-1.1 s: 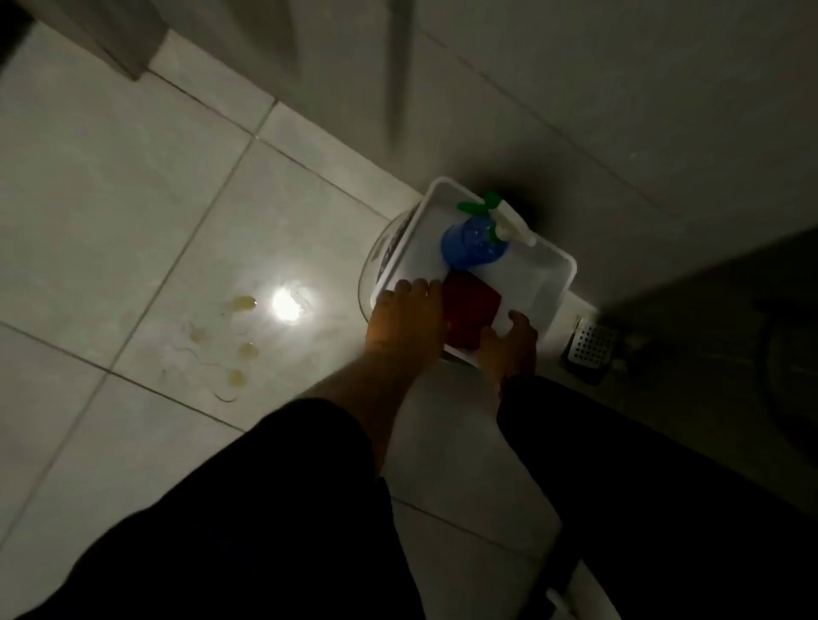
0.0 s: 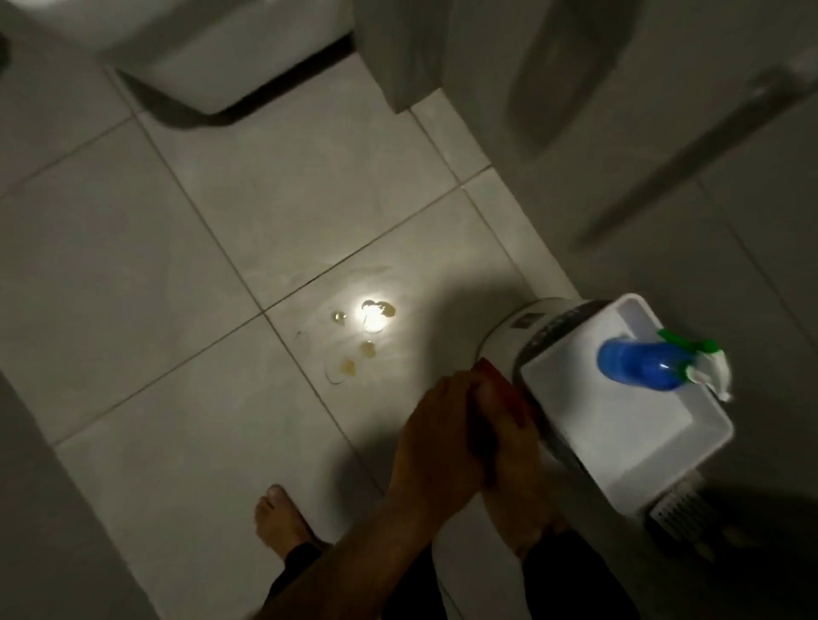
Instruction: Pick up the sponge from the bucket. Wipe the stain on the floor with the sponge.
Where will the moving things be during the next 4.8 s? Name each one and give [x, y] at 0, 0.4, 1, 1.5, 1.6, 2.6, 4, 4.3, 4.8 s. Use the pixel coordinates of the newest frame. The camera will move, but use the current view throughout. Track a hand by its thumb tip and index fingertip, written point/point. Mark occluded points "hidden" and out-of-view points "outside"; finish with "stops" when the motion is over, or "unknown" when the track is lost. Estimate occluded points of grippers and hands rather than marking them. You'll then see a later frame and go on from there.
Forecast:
red sponge: [493, 396] [379, 332] [293, 316] [321, 394] [351, 398] [365, 282] [386, 315] [285, 338] [371, 277]
left hand: [495, 433]/[488, 389] [277, 377]/[251, 371] [266, 388]/[235, 374] stops
right hand: [469, 388]/[459, 384] [361, 326]/[363, 318] [286, 352]/[279, 328] [305, 415]/[298, 392] [337, 398]/[336, 378] [341, 302]/[349, 277] [362, 318]/[369, 299] [271, 354]/[266, 334] [344, 288]/[355, 266]

